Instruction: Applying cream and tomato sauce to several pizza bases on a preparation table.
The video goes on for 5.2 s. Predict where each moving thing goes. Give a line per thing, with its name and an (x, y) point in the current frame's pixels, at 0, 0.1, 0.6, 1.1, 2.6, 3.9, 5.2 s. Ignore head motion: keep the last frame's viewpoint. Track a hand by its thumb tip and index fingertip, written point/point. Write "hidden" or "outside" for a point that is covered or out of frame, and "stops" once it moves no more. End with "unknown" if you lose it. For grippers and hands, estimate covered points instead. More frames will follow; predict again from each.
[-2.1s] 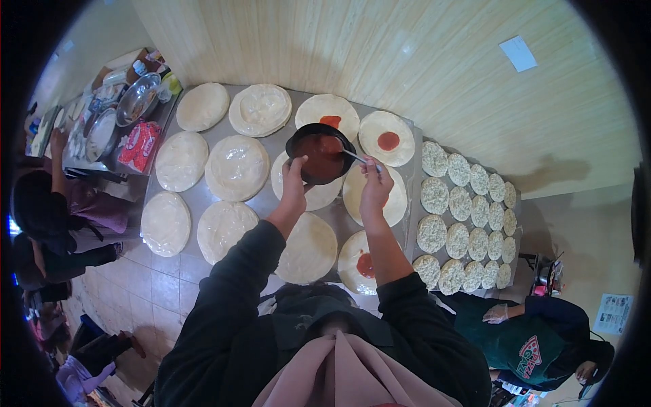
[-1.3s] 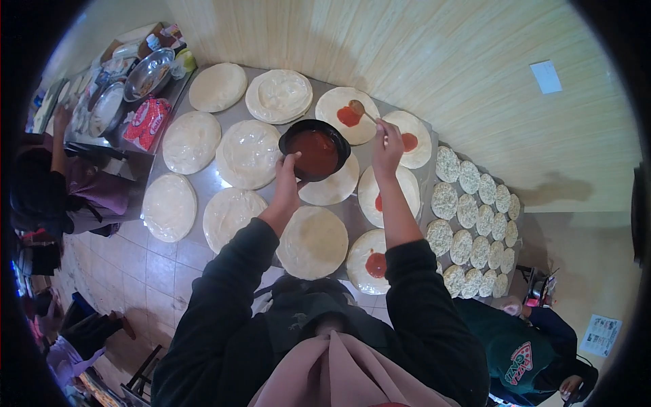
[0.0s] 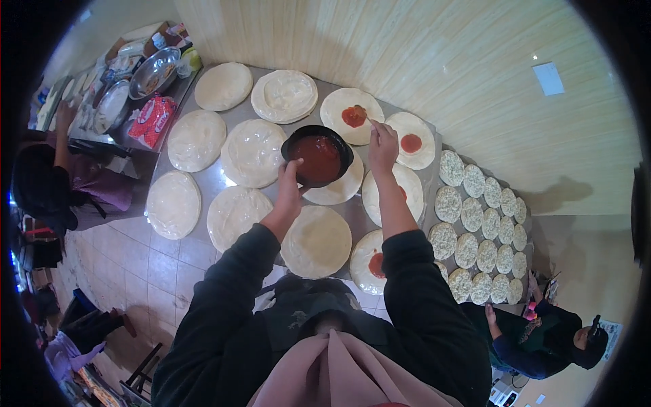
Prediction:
black sauce bowl: (317, 156) (312, 158) (321, 173) (293, 178) (278, 181) (281, 185) (281, 218)
metal spoon: (369, 120) (365, 122) (349, 179) (336, 174) (324, 170) (327, 177) (314, 211)
left hand: (299, 160)/(296, 159) (295, 163)/(290, 161) (306, 180)/(299, 172) (275, 184)/(275, 180) (262, 187)/(262, 185) (265, 193)/(265, 189) (264, 228)/(265, 222)
right hand: (375, 126)/(374, 121) (375, 134)/(374, 127) (364, 186)/(360, 180) (357, 183)/(352, 178) (340, 176)/(335, 173) (341, 182)/(337, 179) (339, 215)/(333, 210)

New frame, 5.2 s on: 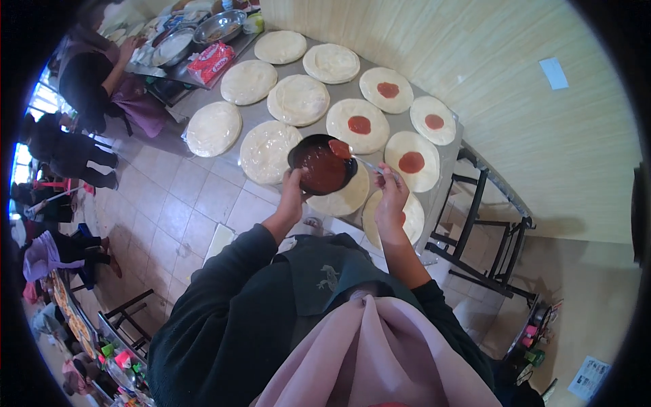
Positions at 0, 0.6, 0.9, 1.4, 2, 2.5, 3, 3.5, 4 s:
black sauce bowl: (322, 165) (293, 177) (319, 182) (317, 188) (297, 194) (327, 196) (313, 194) (298, 195) (304, 190)
metal spoon: (361, 160) (361, 182) (354, 187) (353, 182) (357, 185) (355, 194) (366, 187) (347, 190) (330, 180)
left hand: (302, 169)/(304, 167) (276, 188)/(276, 184) (305, 193)/(294, 184) (298, 198)/(294, 190) (281, 206)/(278, 201) (309, 207)/(301, 196) (294, 205)/(291, 199) (282, 208)/(276, 201) (286, 201)/(283, 193)
right hand: (388, 169)/(382, 164) (375, 195)/(375, 188) (365, 194)/(364, 190) (373, 190)/(368, 183) (366, 197)/(364, 190) (372, 197)/(366, 194) (387, 194)/(381, 189) (364, 200)/(361, 194) (349, 185)/(344, 180)

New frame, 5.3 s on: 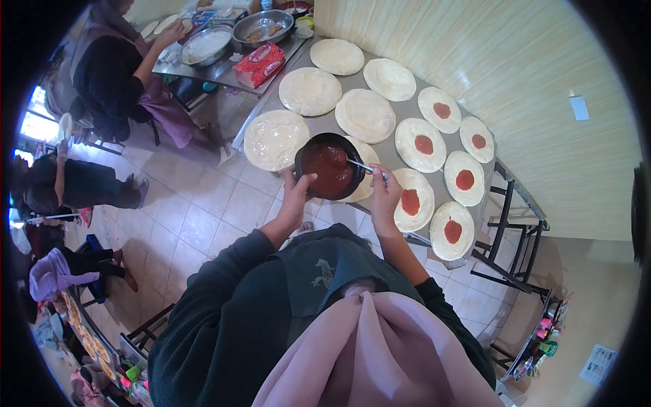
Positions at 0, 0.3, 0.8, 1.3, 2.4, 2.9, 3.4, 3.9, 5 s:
black sauce bowl: (330, 166) (323, 167) (296, 171) (316, 166) (302, 165) (342, 158) (336, 134) stops
metal spoon: (359, 165) (355, 163) (363, 168) (354, 168) (362, 163) (370, 159) (385, 123) (379, 119) (385, 114)
left hand: (312, 175)/(300, 164) (305, 175)/(298, 167) (279, 178)/(278, 176) (299, 175)/(290, 166) (285, 173)/(280, 169) (323, 162)/(316, 155) (321, 139)/(314, 138) (327, 133)/(313, 132) (327, 135)/(318, 138)
right hand: (374, 170)/(372, 167) (374, 171)/(369, 167) (380, 175)/(377, 170) (364, 175)/(362, 170) (375, 176)/(374, 170) (387, 164)/(381, 161) (403, 130)/(397, 127) (395, 129)/(393, 123) (394, 123)/(392, 118)

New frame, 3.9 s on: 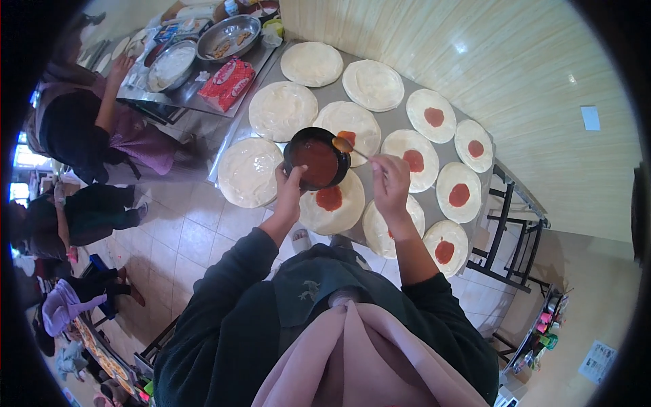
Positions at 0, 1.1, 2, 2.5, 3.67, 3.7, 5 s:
black sauce bowl: (316, 159) (319, 161) (331, 161) (318, 157) (360, 104) (358, 104) (357, 111)
metal spoon: (359, 153) (369, 138) (372, 150) (372, 134) (398, 83) stops
left hand: (303, 167)/(291, 161) (304, 168)/(296, 166) (312, 167)/(310, 165) (302, 164)/(293, 162) (343, 103)/(340, 107) (344, 102)/(340, 106) (344, 110)/(337, 113)
right hand: (378, 164)/(376, 157) (380, 148)/(377, 142) (395, 155)/(390, 151) (387, 145)/(385, 140) (412, 90)/(409, 87) (410, 87)/(408, 84) (415, 93)/(410, 90)

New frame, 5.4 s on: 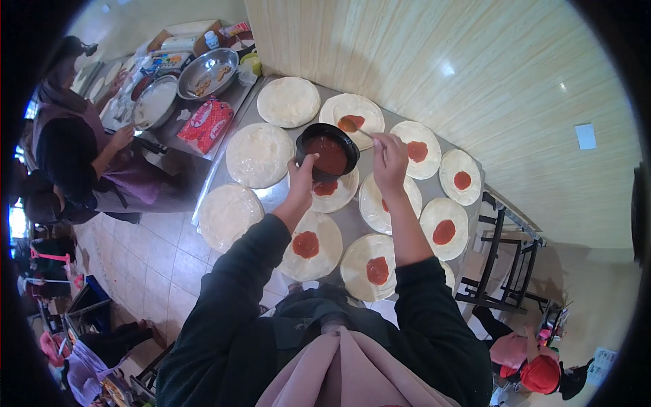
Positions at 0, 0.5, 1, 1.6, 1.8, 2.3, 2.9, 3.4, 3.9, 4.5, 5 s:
black sauce bowl: (328, 152) (339, 157) (331, 157) (314, 170) (296, 194) (229, 238) (219, 251) (234, 250) (223, 260) (235, 256) (228, 261)
metal spoon: (363, 132) (362, 155) (371, 121) (343, 172) (321, 185) (254, 205) (235, 243) (255, 233) (238, 223) (248, 242) (243, 226)
left hand: (315, 154)/(305, 156) (326, 159)/(315, 158) (315, 157)/(312, 158) (301, 181)/(289, 172) (282, 203)/(273, 195) (213, 249)/(216, 246) (207, 266)/(206, 258) (218, 263)/(220, 255) (209, 272)/(213, 266) (221, 272)/(220, 261) (214, 273)/(219, 268)
right hand: (376, 141)/(375, 136) (380, 161)/(376, 157) (389, 127)/(388, 123) (360, 177)/(359, 174) (339, 185)/(334, 181) (274, 202)/(270, 199) (249, 244)/(245, 241) (274, 230)/(268, 226) (247, 226)/(245, 221) (265, 238)/(262, 235) (261, 226)/(256, 221)

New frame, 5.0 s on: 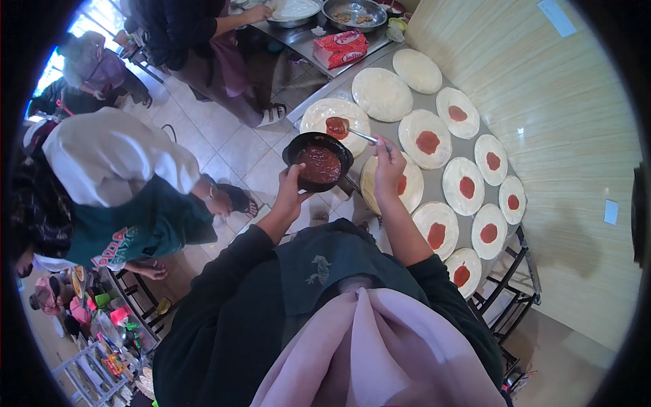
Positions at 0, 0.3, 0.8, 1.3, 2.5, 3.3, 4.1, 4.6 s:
black sauce bowl: (317, 162) (317, 161) (342, 160) (350, 149) (387, 110) (358, 98) (369, 102) (354, 99)
metal spoon: (360, 134) (359, 140) (369, 159) (378, 147) (411, 114) (402, 92) (391, 108) (398, 94)
left hand: (300, 165)/(299, 166) (302, 166)/(297, 167) (330, 168)/(313, 158) (334, 149)/(327, 149) (377, 108)/(362, 104) (347, 90)/(338, 96) (356, 93)/(346, 97) (342, 91)/(335, 97)
right hand: (380, 141)/(374, 137) (365, 154)/(364, 145) (387, 166)/(384, 163) (399, 157)/(393, 152) (423, 121)/(421, 118) (409, 98)/(407, 94) (409, 119)/(405, 116) (407, 103)/(408, 99)

